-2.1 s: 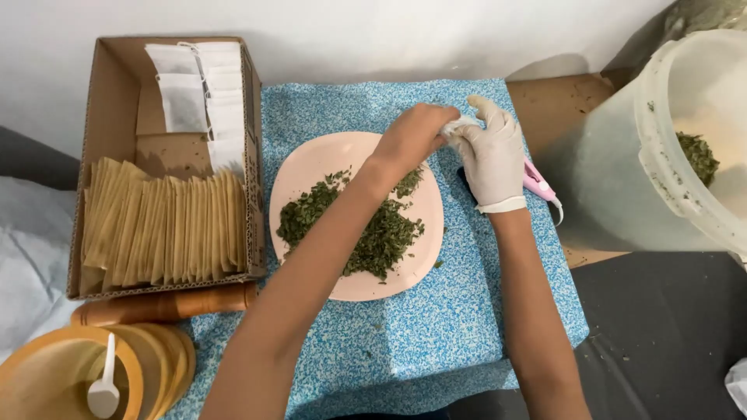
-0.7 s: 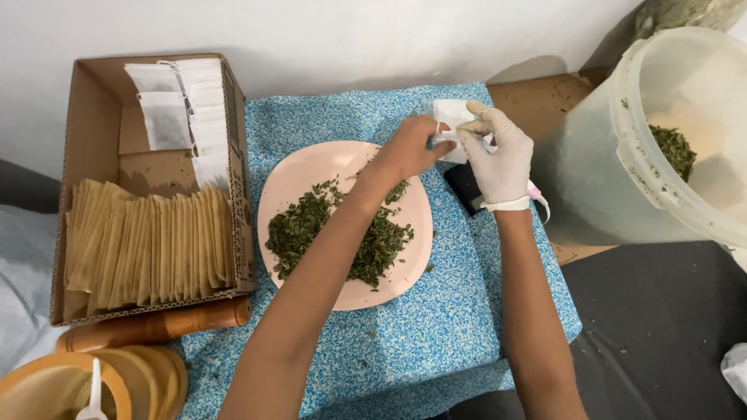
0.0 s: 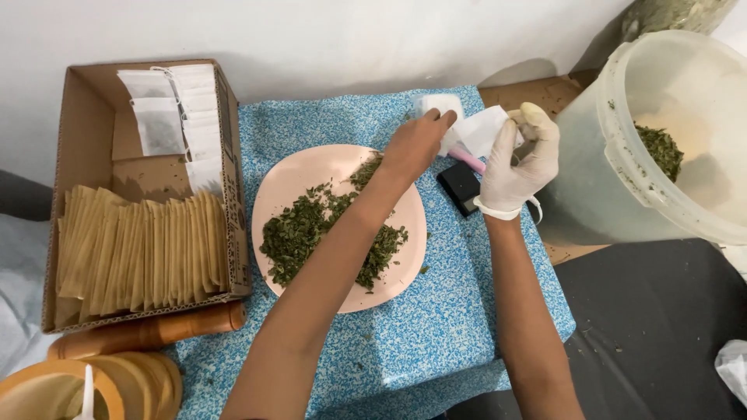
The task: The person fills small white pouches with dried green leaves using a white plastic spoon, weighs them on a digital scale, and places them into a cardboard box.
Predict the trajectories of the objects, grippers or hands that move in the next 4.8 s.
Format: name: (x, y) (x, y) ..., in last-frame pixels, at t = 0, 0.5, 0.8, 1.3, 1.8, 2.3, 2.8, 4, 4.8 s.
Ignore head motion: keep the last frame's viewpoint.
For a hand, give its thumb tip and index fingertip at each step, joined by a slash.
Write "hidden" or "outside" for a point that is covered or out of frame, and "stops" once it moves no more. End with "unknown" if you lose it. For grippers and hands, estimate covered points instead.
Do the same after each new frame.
white filter pouch: (483, 128) (494, 132) (494, 130) (493, 129) (494, 129) (517, 125) (434, 128) (328, 203) (317, 207)
clear plastic packet of pouches: (439, 118) (446, 124) (445, 126) (438, 134) (436, 130) hidden hidden (396, 136) (396, 136)
left hand: (433, 139)/(450, 119) (426, 130)/(440, 129) (424, 136)/(439, 133) (436, 171)/(434, 142) (438, 192)/(421, 164) (446, 113)/(454, 115) (430, 127)/(424, 97) (314, 222)/(315, 214) (301, 232)/(310, 222)
right hand: (515, 121)/(527, 107) (530, 125)/(530, 100) (529, 123)/(527, 101) (529, 121)/(525, 101) (532, 121)/(526, 103) (554, 124)/(554, 103) (465, 128)/(476, 106) (325, 226)/(327, 217) (318, 237)/(315, 235)

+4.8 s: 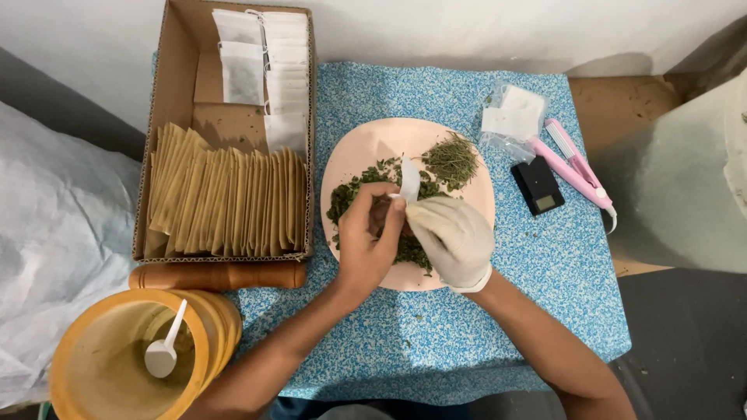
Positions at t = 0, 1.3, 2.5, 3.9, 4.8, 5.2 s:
white filter pouch: (409, 181) (413, 185) (397, 182) (391, 198) (390, 202) (414, 182)
left hand: (390, 203)/(399, 194) (399, 201)/(401, 181) (395, 188)/(385, 212) (402, 186)/(394, 218) (396, 194)/(403, 209) (437, 233)/(401, 157)
right hand: (403, 211)/(403, 209) (402, 219)/(401, 225) (385, 234)/(408, 221) (433, 200)/(431, 176) (405, 210)/(403, 212) (424, 185)/(410, 187)

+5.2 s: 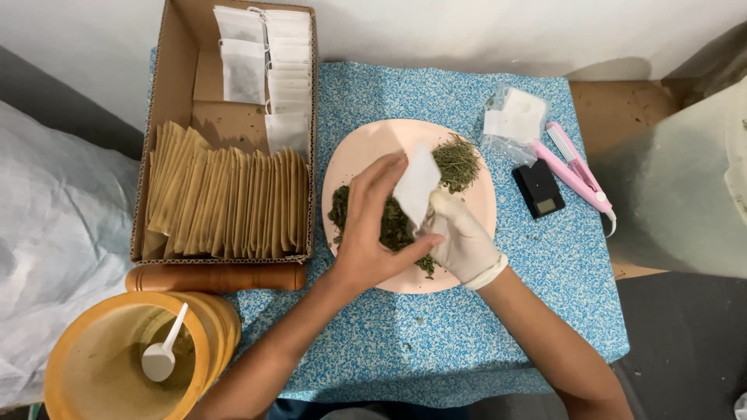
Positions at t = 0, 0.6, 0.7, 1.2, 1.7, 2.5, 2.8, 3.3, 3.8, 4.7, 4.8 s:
white filter pouch: (417, 184) (402, 216) (401, 216) (401, 208) (389, 211) (389, 173) (410, 209) (407, 210) (395, 200) stops
white plastic spoon: (166, 346) (166, 346) (166, 346) (166, 346) (145, 351) (469, 168) (478, 178) (443, 188) (432, 194) (462, 173) (458, 175)
left hand: (440, 236)/(405, 159) (426, 223)/(408, 174) (426, 224)/(404, 171) (424, 224)/(404, 168) (419, 228)/(391, 176) (412, 185)/(386, 137) (429, 222)/(411, 172) (423, 220)/(409, 170) (414, 211)/(394, 165) stops
right hand: (427, 188)/(413, 189) (423, 196)/(408, 226) (450, 183)/(435, 227) (266, 314)/(242, 271) (143, 345)/(142, 328) (539, 139)/(533, 126) (536, 139)/(524, 132) (478, 158)/(474, 143) (471, 161)/(460, 166) (523, 144)/(505, 145) (519, 146)/(502, 149)

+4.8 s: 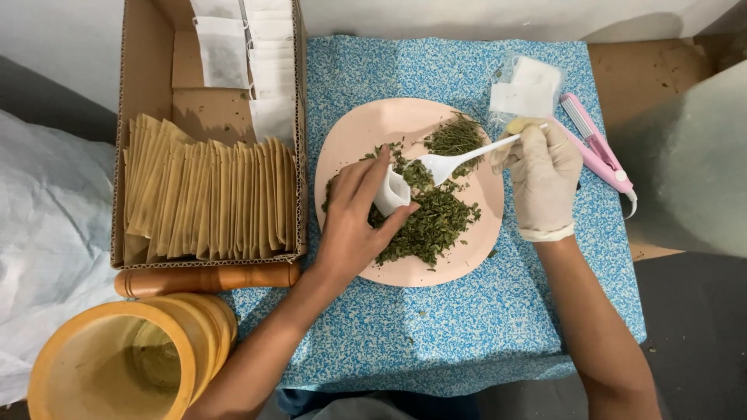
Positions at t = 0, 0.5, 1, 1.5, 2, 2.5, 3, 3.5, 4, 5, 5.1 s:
white filter pouch: (392, 191) (393, 199) (405, 205) (417, 208) (413, 206) (379, 180) (382, 182) (384, 185) (383, 185) (391, 196) (390, 200)
white plastic spoon: (462, 159) (457, 168) (460, 180) (459, 206) (456, 210) (478, 155) (449, 155) (436, 172) (439, 170) (460, 166) (458, 171)
left hand: (412, 206)/(389, 152) (414, 208)/(388, 156) (422, 221)/(406, 165) (428, 223)/(423, 173) (425, 220)/(419, 174) (399, 198)/(383, 152) (401, 195)/(382, 149) (401, 196)/(384, 151) (403, 197)/(385, 152) (410, 207)/(392, 156) (412, 208)/(396, 159)
right hand: (529, 126)/(511, 130) (533, 138)/(511, 139) (518, 158)/(499, 149) (500, 209)/(488, 196) (512, 224)/(501, 208) (550, 137)/(525, 131) (503, 129)/(488, 129) (470, 146)/(458, 145) (482, 139)/(472, 135) (531, 134)/(520, 131) (529, 139)/(518, 135)

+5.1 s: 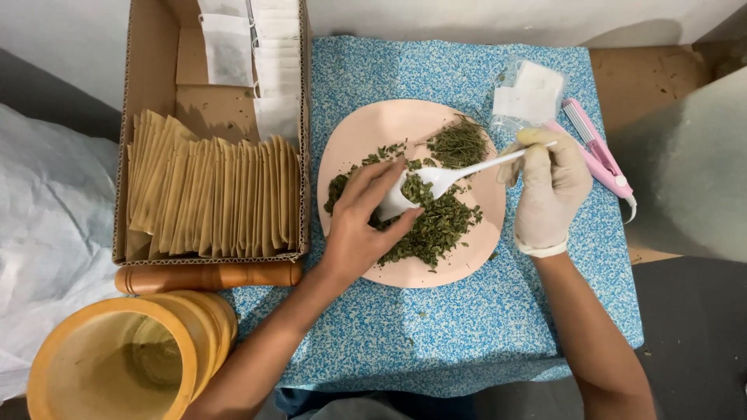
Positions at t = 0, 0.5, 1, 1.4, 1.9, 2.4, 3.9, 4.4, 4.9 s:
white filter pouch: (396, 199) (408, 207) (411, 210) (410, 210) (406, 204) (387, 179) (384, 182) (390, 188) (397, 196)
white plastic spoon: (463, 171) (466, 187) (466, 206) (470, 210) (468, 210) (473, 159) (444, 172) (478, 155) (470, 165)
left hand: (417, 208)/(403, 159) (422, 215)/(416, 172) (426, 221)/(420, 175) (425, 220)/(419, 173) (423, 215)/(414, 168) (406, 196)/(389, 146) (405, 195)/(384, 148) (410, 202)/(389, 154) (415, 208)/(400, 159)
right hand: (534, 142)/(524, 137) (527, 169)/(520, 151) (524, 209)/(523, 187) (535, 234)/(538, 212) (535, 242)/(532, 222) (534, 135)/(523, 126) (490, 142)/(483, 132) (541, 127)/(536, 111) (537, 140)/(534, 123)

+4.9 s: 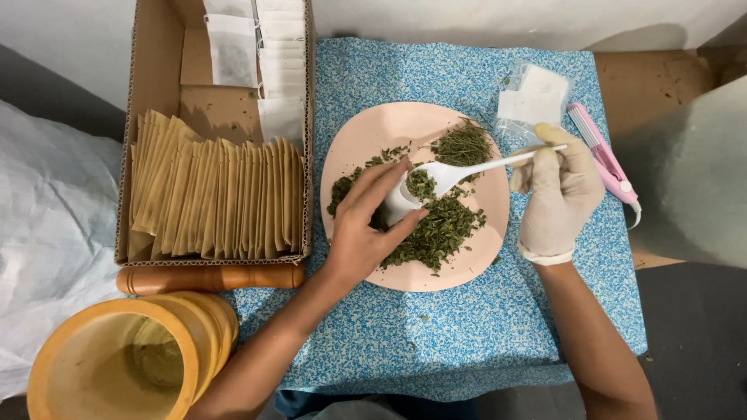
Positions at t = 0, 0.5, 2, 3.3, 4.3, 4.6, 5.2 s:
white filter pouch: (402, 199) (403, 205) (400, 201) (425, 210) (418, 201) (416, 203) (417, 208)
white plastic spoon: (475, 169) (473, 185) (452, 170) (441, 190) stops
small black digital scale: (561, 177) (561, 177) (561, 177) (561, 177) (561, 177) (561, 177) (552, 229)
left hand: (420, 212)/(405, 162) (424, 215)/(410, 161) (420, 215)/(398, 159) (401, 204)/(409, 173) (394, 198)/(410, 190) stops
right hand: (543, 145)/(540, 127) (532, 172)/(540, 144) (503, 145)/(498, 125) (473, 197)/(482, 169) (595, 213)/(581, 185) (587, 208)/(575, 185) (522, 238)/(569, 202)

